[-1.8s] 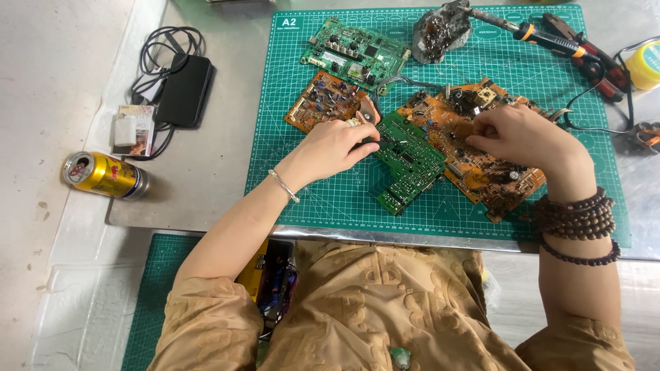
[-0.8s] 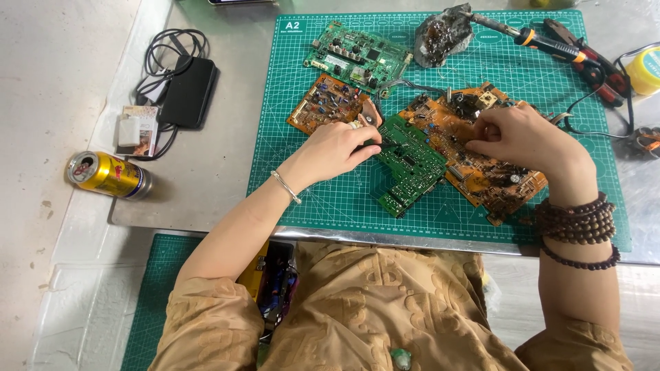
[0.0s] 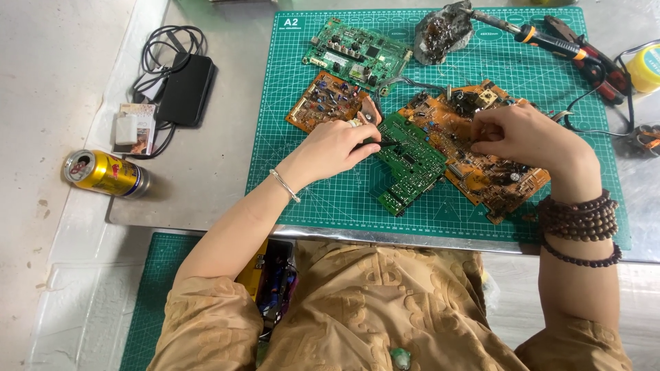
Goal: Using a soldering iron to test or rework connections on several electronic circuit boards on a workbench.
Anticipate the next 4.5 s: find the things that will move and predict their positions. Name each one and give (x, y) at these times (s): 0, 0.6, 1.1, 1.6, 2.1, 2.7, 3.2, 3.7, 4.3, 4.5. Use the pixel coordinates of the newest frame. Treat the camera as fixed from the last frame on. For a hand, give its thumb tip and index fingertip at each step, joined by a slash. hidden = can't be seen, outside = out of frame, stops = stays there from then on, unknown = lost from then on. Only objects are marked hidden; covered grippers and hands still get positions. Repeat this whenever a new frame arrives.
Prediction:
right hand: (472, 148)/(485, 150) (478, 149)/(495, 148) (481, 159)/(495, 161) (485, 158)/(489, 155) (486, 150)/(486, 153) (485, 147)/(487, 153) (482, 154)/(482, 148) (456, 162)/(469, 156) (464, 156)/(460, 153) (467, 155)/(459, 152)

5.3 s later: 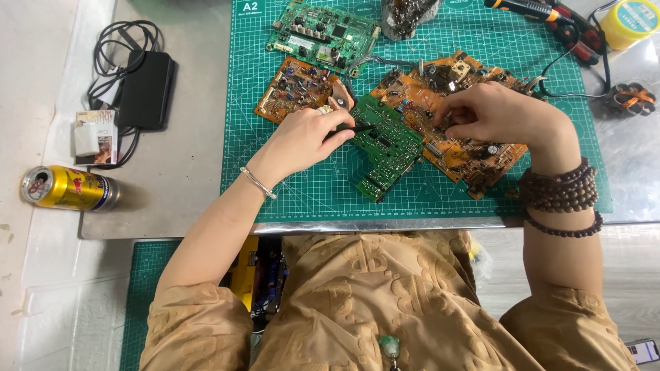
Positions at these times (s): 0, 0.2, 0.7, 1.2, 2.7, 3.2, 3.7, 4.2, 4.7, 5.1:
right hand: (446, 133)/(438, 129) (450, 134)/(447, 132) (450, 134)/(453, 136) (452, 135)/(456, 137) (445, 139)/(438, 133) stops

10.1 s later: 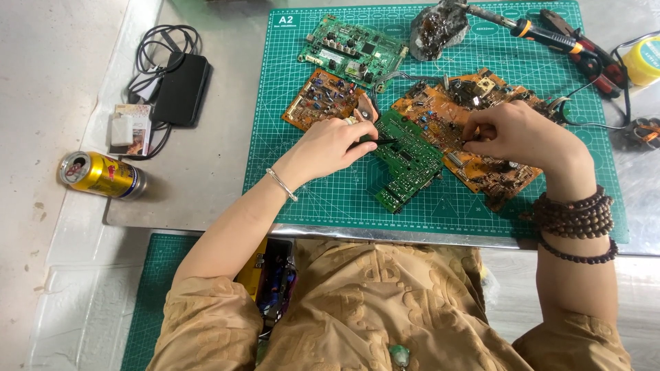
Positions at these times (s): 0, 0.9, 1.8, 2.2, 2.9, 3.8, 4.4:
right hand: (467, 147)/(469, 148) (466, 146)/(469, 147) (466, 149)/(463, 146) (486, 117)/(482, 120) (516, 107)/(510, 105) (519, 117)/(509, 109) (524, 119)/(508, 108)

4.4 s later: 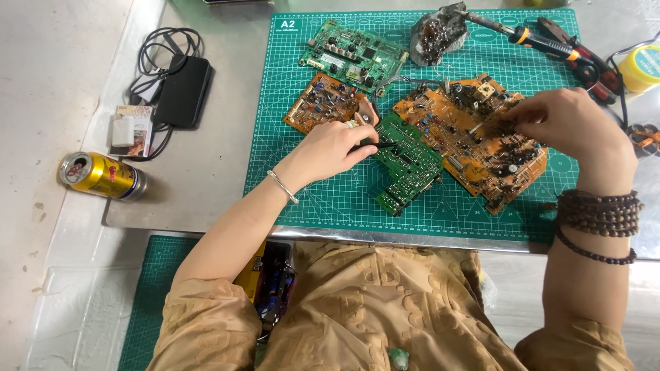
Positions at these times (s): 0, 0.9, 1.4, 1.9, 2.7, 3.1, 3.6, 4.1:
right hand: (522, 124)/(506, 114) (520, 127)/(508, 116) (522, 129)/(516, 120) (518, 128)/(505, 119) (516, 129)/(512, 118) (511, 124)/(515, 119) (510, 123)/(515, 122) (511, 123)/(520, 118)

